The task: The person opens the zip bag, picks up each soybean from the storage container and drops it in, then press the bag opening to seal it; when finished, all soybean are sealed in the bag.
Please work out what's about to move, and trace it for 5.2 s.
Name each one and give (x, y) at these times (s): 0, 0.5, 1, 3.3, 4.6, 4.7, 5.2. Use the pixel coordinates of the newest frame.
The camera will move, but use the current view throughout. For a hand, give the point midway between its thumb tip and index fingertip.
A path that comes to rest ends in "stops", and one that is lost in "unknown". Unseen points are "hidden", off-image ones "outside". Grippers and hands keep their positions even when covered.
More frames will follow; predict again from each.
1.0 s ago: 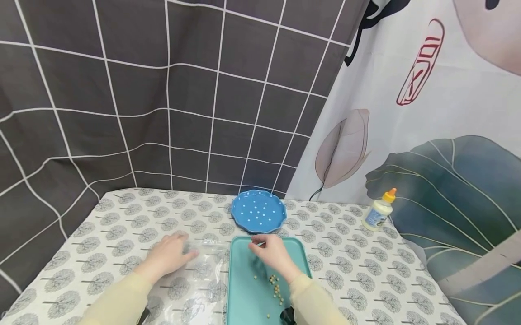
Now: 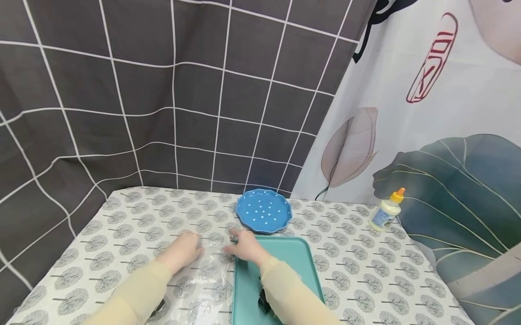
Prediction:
clear plastic zip bag: (208, 283) (208, 284) (207, 285) (227, 288) (224, 292) stops
left hand: (204, 246) (205, 248) (209, 241) (243, 263) (241, 274) (241, 274) (248, 284)
right hand: (228, 242) (225, 252) (229, 251) (255, 259) (251, 277) (253, 275) (261, 271)

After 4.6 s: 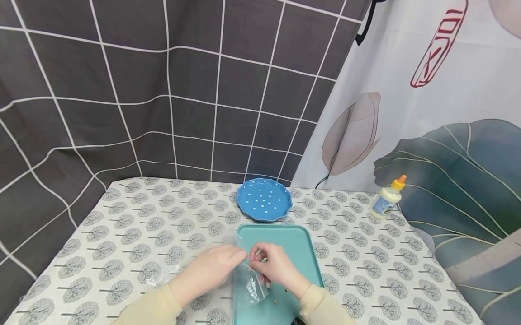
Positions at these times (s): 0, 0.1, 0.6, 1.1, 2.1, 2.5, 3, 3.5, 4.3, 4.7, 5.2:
clear plastic zip bag: (225, 281) (225, 281) (221, 281) (213, 278) (208, 263) (210, 265) (208, 267) (205, 268) (202, 276) (193, 280) (193, 281)
left hand: (241, 264) (242, 264) (249, 273) (242, 287) (243, 279) (239, 268) (235, 254) (228, 247) (240, 251) (228, 250) (229, 257)
right hand: (252, 266) (254, 264) (261, 260) (256, 264) (260, 264) (258, 268) (256, 267) (253, 264) (250, 274) (257, 271) (268, 269)

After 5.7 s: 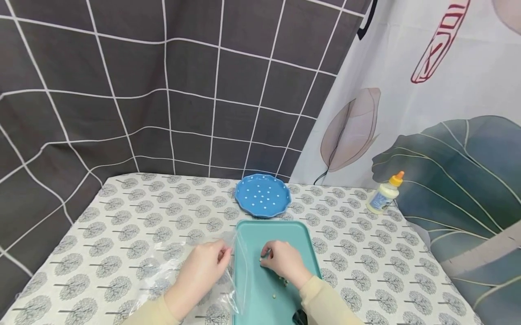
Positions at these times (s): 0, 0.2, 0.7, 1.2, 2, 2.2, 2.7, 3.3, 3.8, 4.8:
small yellow soybean: (261, 259) (261, 259) (261, 262) (253, 265) (247, 267) hidden hidden hidden hidden hidden
right hand: (264, 262) (264, 262) (263, 263) (257, 267) (249, 271) (253, 269) (270, 265) (283, 262) stops

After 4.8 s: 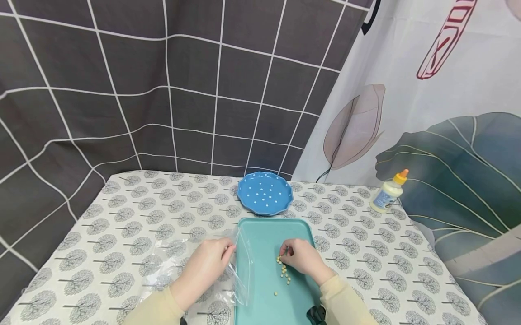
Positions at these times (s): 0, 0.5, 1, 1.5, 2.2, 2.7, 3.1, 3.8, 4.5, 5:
small yellow soybean: (279, 257) (275, 258) (270, 261) (258, 265) hidden hidden hidden hidden hidden hidden
right hand: (284, 260) (279, 260) (273, 262) (262, 268) (258, 268) (263, 267) (272, 265) (282, 261) (288, 257) (286, 259)

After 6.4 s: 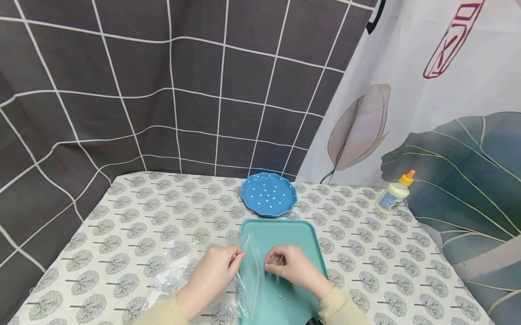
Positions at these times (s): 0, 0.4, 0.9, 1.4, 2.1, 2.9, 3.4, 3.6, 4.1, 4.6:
right hand: (269, 269) (262, 274) (260, 274) (263, 274) (277, 268) (286, 260) (287, 261) (287, 262) (286, 264) (284, 266)

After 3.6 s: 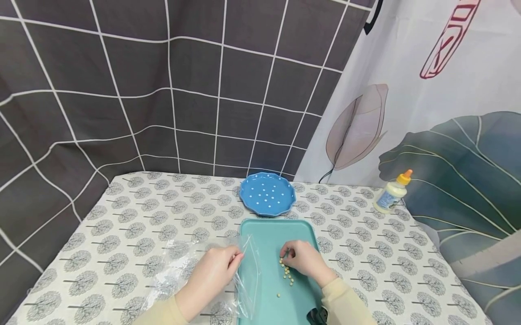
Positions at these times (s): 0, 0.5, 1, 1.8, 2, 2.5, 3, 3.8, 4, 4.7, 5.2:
small yellow soybean: (282, 259) (281, 260) (279, 262) (261, 272) (253, 275) hidden hidden hidden hidden hidden hidden
right hand: (285, 262) (285, 263) (282, 265) (263, 277) (261, 278) (266, 274) (277, 271) (286, 266) stops

